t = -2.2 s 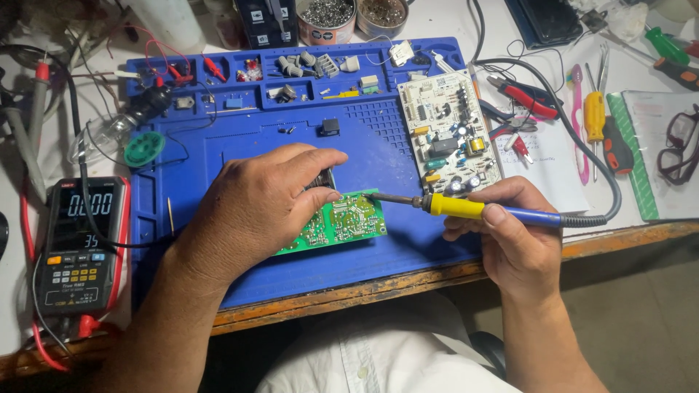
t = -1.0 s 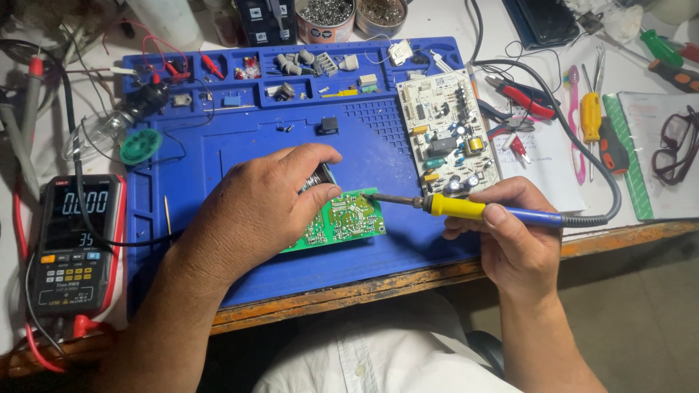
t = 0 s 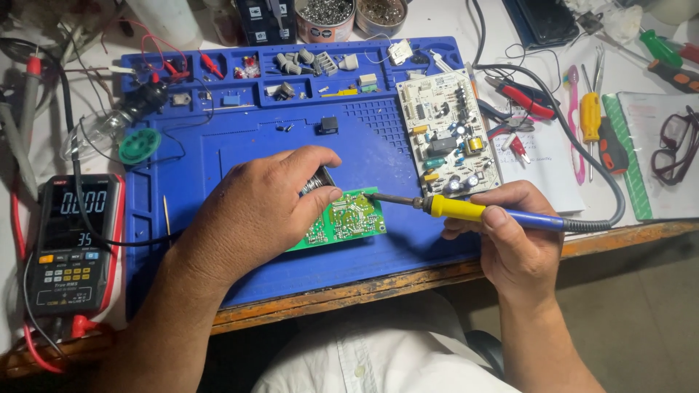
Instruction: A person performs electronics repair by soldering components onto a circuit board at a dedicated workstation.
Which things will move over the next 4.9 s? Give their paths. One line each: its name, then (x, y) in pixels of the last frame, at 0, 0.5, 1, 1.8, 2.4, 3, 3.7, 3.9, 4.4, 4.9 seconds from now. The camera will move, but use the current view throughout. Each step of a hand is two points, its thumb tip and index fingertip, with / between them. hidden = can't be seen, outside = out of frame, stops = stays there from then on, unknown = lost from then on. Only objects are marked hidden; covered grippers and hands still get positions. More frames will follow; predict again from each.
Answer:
yellow and blue soldering iron: (465, 211) (462, 215) (451, 235) (447, 240) (447, 238) (459, 217) stops
spool of solder wire: (316, 180) (311, 174) (323, 169) (325, 172) (325, 174) (325, 191) (326, 187) (327, 186) (323, 191) (327, 198)
left hand: (334, 196)/(333, 165) (331, 185)/(326, 158) (343, 174)/(337, 165) (347, 177)/(343, 172) (348, 178)/(343, 173) (340, 186)/(354, 182) (333, 197)/(345, 186) (335, 192)/(345, 183) (334, 192)/(339, 187) (334, 200)/(336, 200)
right hand: (490, 212)/(477, 202) (482, 227)/(472, 206) (453, 248)/(458, 236) (445, 254)/(450, 240) (444, 248)/(451, 235) (476, 219)/(473, 208) (471, 213)/(467, 209) (469, 213)/(466, 209) (471, 213)/(466, 208) (478, 213)/(471, 209)

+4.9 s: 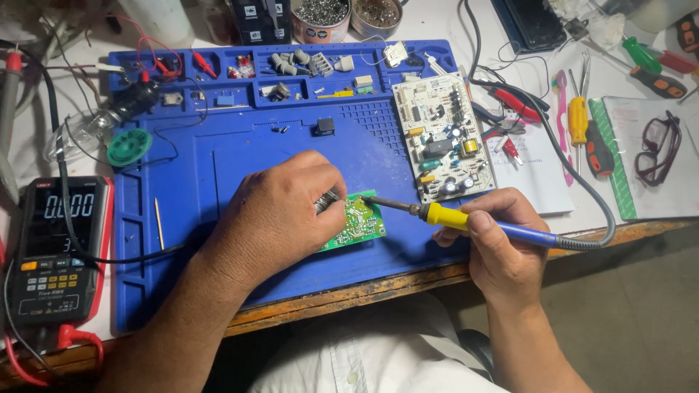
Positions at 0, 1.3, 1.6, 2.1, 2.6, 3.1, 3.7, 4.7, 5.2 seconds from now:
spool of solder wire: (324, 201) (328, 202) (329, 202) (331, 202) (333, 204) (335, 205) (337, 206) (338, 206) hidden
right hand: (475, 215)/(467, 211) (476, 217)/(470, 213) (473, 218)/(470, 213) (474, 216)/(468, 211) (475, 218)/(472, 214) (480, 220)/(477, 217) stops

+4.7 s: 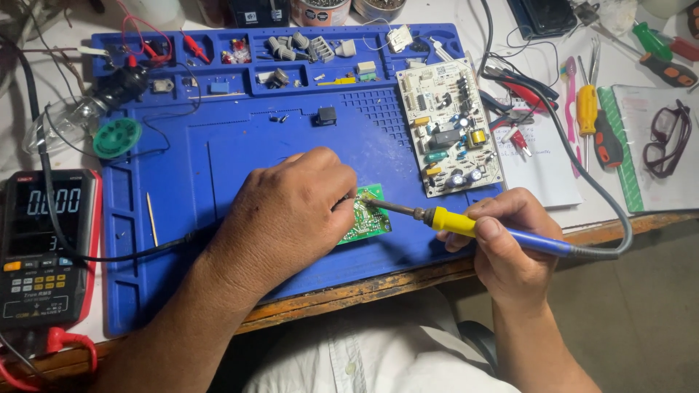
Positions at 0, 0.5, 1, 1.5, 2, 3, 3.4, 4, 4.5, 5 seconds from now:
left hand: (339, 198)/(331, 202) (343, 198)/(334, 203) (344, 199)/(334, 205) (341, 192)/(330, 203) (335, 187)/(329, 198) (340, 202)/(343, 208) (345, 203)/(345, 208) (342, 202)/(345, 210) (339, 193)/(339, 198) (325, 191)/(333, 191)
right hand: (483, 224)/(478, 216) (486, 220)/(483, 217) (486, 221)/(481, 219) (484, 221)/(477, 220) (478, 228)/(473, 218) (478, 227)/(470, 216) (478, 228)/(472, 217) (477, 228)/(472, 218) (477, 229)/(471, 218) (473, 242)/(473, 228)

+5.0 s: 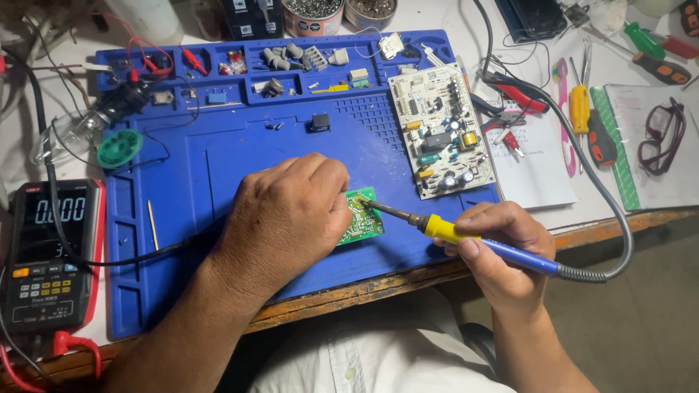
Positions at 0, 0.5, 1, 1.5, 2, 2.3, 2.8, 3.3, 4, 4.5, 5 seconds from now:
yellow and blue soldering iron: (452, 234) (444, 243) (439, 247) (441, 248) (442, 243) (452, 238) (456, 225) (456, 221) (462, 215) (438, 212) (440, 211)
right hand: (465, 243)/(464, 229) (455, 258)/(454, 247) (442, 261)/(444, 255) (442, 261)/(449, 254) (452, 261)/(451, 249) (464, 250)/(466, 234) (472, 223)/(469, 220) (469, 211)/(470, 222) (478, 206)/(471, 208) (454, 202)/(453, 204) (456, 197)/(453, 204)

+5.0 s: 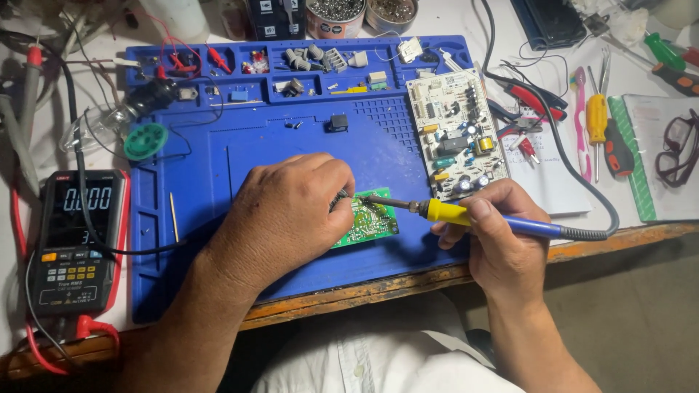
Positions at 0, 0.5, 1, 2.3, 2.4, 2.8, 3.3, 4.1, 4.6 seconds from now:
yellow and blue soldering iron: (455, 214) (454, 214) (453, 216) (451, 220) (452, 221) (451, 222) (452, 225) (466, 218) (411, 186)
spool of solder wire: (337, 200) (336, 200) (341, 200) (339, 198) (339, 198) (339, 199) (339, 198) (336, 198) (346, 213)
left hand: (332, 199)/(335, 201) (333, 202)/(335, 203) (336, 200)/(338, 199) (331, 195)/(333, 198) (330, 196)/(330, 198) (331, 193)/(333, 199) (332, 196)/(335, 196) (333, 194)/(336, 195) (365, 217)/(369, 213)
right hand: (472, 201)/(469, 208) (469, 202)/(465, 206) (467, 205)/(466, 209) (466, 214)/(465, 214) (466, 218)/(464, 215) (468, 218)/(464, 215) (471, 220)/(465, 217) (491, 219)/(480, 213) (389, 223)/(416, 216)

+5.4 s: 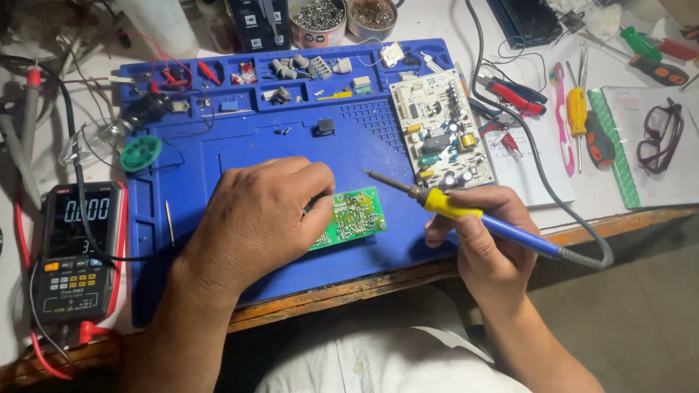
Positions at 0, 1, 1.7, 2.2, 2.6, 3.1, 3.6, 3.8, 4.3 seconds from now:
yellow and blue soldering iron: (454, 209) (441, 219) stops
spool of solder wire: (312, 203) (316, 196) (293, 178) (316, 204) (320, 206) (323, 207) (324, 208) stops
left hand: (317, 196)/(309, 203) (329, 196)/(326, 200) (314, 164)/(313, 175) (323, 206)/(322, 207) stops
right hand: (463, 221)/(456, 200) (449, 223)/(436, 211) stops

